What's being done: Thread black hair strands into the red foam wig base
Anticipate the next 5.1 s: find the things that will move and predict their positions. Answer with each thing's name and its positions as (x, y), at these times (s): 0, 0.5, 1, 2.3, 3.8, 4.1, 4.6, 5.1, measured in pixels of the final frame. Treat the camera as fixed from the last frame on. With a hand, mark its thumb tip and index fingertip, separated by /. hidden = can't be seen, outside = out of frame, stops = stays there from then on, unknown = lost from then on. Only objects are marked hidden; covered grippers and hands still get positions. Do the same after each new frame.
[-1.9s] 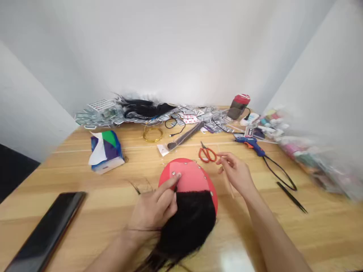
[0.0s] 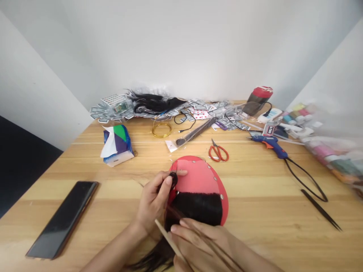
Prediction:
wooden-handled hooking needle: (172, 244) (211, 211) (243, 185) hidden (259, 220) (267, 217) (263, 221) (259, 222)
small bundle of black hair strands: (172, 180) (159, 192) hidden (158, 200) stops
left hand: (171, 175)/(180, 181) (190, 219)/(189, 230) (171, 200)/(180, 201) (197, 223)/(193, 233) (193, 231)/(195, 241) (188, 226)/(193, 241) (194, 228)/(194, 240) (190, 219)/(193, 237)

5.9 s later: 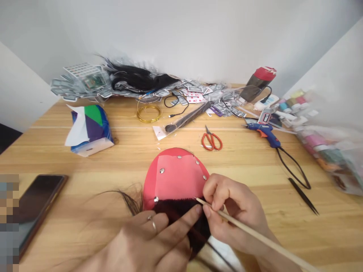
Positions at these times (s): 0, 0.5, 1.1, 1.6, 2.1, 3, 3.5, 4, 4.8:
wooden-handled hooking needle: (255, 235) (263, 237) (275, 216) (269, 167) (267, 164) (263, 162) (259, 163) (251, 161) (260, 171)
small bundle of black hair strands: (133, 204) (132, 204) (130, 208) (148, 214) (170, 222) (99, 218) (96, 219) (119, 220) (152, 222)
left hand: (177, 236)/(175, 251) (177, 232)/(180, 243) (182, 235)/(180, 247) (174, 231)/(179, 247) (169, 214)/(172, 232) (181, 194)/(178, 211) (177, 198)/(174, 222) (172, 221)/(166, 244) (174, 209)/(186, 222)
right hand: (204, 204)/(221, 217) (205, 204)/(222, 217) (203, 201)/(218, 205) (213, 185)/(211, 192) (208, 181)/(212, 191) (221, 184)/(215, 187) (221, 184)/(213, 183) (216, 177)/(213, 179) (215, 183)/(214, 189)

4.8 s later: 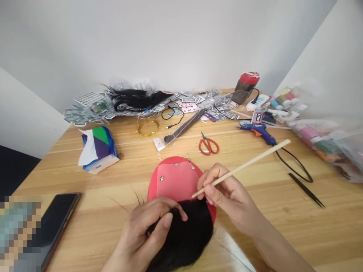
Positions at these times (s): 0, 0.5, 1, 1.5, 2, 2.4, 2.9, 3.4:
wooden-handled hooking needle: (240, 168) (249, 171) (241, 173) (255, 182) (248, 179) (249, 172) (254, 175) (255, 172)
small bundle of black hair strands: (154, 223) (156, 222) (163, 207) (157, 209) (156, 207) (158, 208) (163, 209) (167, 211)
left hand: (173, 210)/(184, 221) (171, 211)/(183, 219) (161, 200)/(167, 215) (156, 195)/(152, 221) (155, 192)/(152, 218) (156, 194)/(156, 220) (161, 198)/(166, 221) (165, 202)/(174, 218)
right hand: (204, 184)/(206, 189) (205, 187)/(208, 191) (203, 185)/(212, 192) (201, 189)/(205, 197) (202, 189)/(207, 195) (202, 184)/(209, 194) (201, 183)/(210, 201) (202, 181)/(214, 201)

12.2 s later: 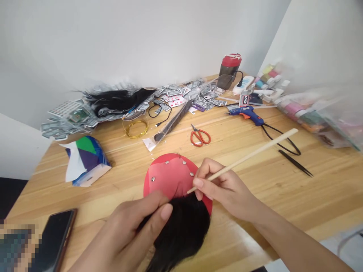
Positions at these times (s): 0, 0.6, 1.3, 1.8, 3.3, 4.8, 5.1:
wooden-handled hooking needle: (241, 161) (236, 159) (229, 157) (228, 160) (238, 163) (244, 169) (242, 169)
small bundle of black hair strands: (149, 219) (110, 198) (129, 211) (144, 220) (149, 217) (150, 212) (150, 211)
left hand: (171, 217)/(171, 208) (173, 192)/(170, 207) (169, 213)/(167, 231) (166, 207)/(177, 216) (160, 209)/(170, 220) (149, 199)/(154, 218) (147, 197)/(152, 218)
right hand: (191, 179)/(199, 187) (193, 177)/(199, 183) (192, 173)/(197, 179) (194, 175)/(200, 180) (195, 180)/(202, 186) (192, 185)/(198, 193) (190, 184)/(198, 194)

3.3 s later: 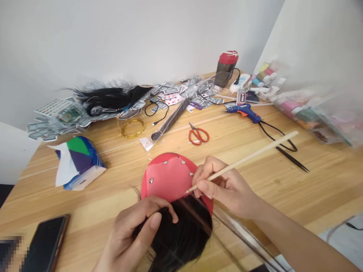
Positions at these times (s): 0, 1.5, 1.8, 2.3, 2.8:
wooden-handled hooking needle: (241, 162) (248, 168) (246, 167) (240, 164) (238, 160)
small bundle of black hair strands: (149, 221) (149, 216) (149, 215) (150, 213) (156, 215)
left hand: (159, 213)/(170, 223) (148, 203)/(154, 223) (146, 201)/(151, 222) (146, 199)/(152, 222) (152, 204)/(161, 220)
right hand: (197, 181)/(203, 186) (194, 186)/(199, 194) (192, 185)/(200, 194) (192, 184)/(204, 190) (192, 178)/(206, 191)

